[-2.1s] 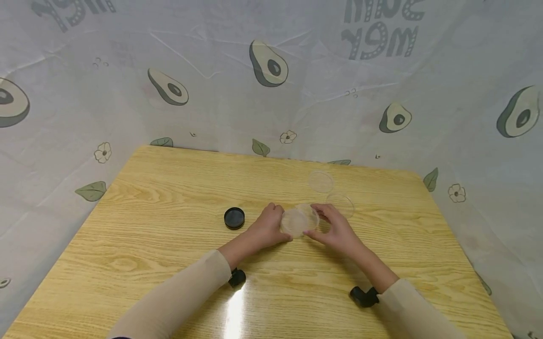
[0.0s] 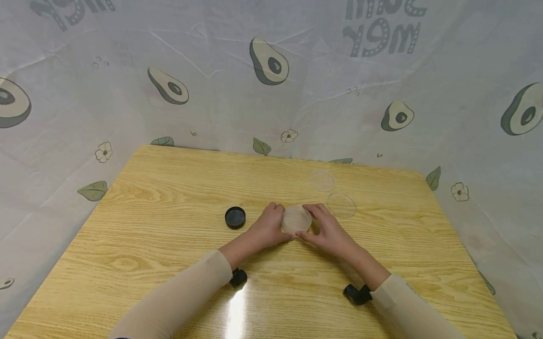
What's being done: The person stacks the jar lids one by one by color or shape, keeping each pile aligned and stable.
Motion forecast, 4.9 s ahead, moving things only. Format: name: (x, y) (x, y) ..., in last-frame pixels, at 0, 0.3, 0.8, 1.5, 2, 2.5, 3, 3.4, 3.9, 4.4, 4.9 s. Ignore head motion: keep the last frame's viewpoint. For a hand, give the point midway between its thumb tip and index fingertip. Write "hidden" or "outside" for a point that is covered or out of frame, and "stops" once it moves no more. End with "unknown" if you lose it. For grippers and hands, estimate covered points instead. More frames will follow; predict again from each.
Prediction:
left hand: (294, 226) (295, 226) (295, 226) (295, 226) (295, 226) (294, 226) (291, 223) (324, 199) (339, 204) (342, 207) (341, 210)
right hand: (305, 219) (304, 219) (305, 219) (305, 219) (305, 219) (314, 219) (349, 215) (366, 207) (359, 205) (355, 205) (352, 205)

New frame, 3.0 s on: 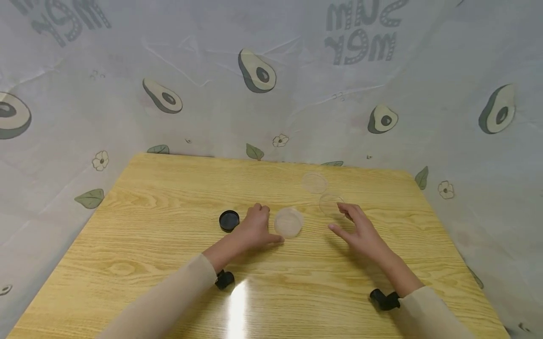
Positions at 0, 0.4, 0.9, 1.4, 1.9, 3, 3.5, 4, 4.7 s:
clear round plastic lid: (333, 205) (333, 205) (333, 205) (335, 206) (334, 206) (340, 216) (344, 229) (348, 236) (348, 236)
left hand: (283, 224) (313, 200) (329, 205) (333, 208) (332, 210) (337, 220) (341, 234) (343, 238) (344, 240)
right hand: (339, 215) (355, 207) (349, 205) (345, 206) (342, 205) (347, 215) (352, 229) (356, 237) (355, 237)

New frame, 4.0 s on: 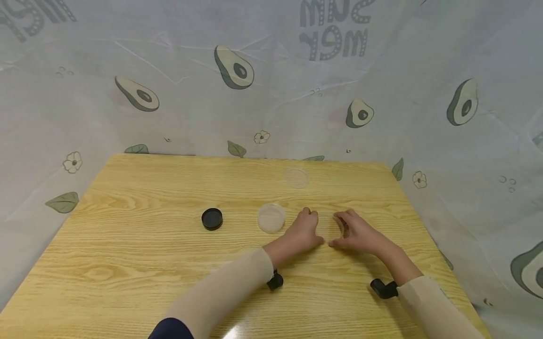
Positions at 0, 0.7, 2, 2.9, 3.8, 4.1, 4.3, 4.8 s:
clear round plastic lid: (296, 177) (296, 177) (296, 177) (296, 177) (295, 178) (295, 178) (297, 179) (306, 184)
right hand: (336, 228) (336, 229) (331, 194) (310, 182) (302, 178) (303, 179) (305, 181) (314, 184)

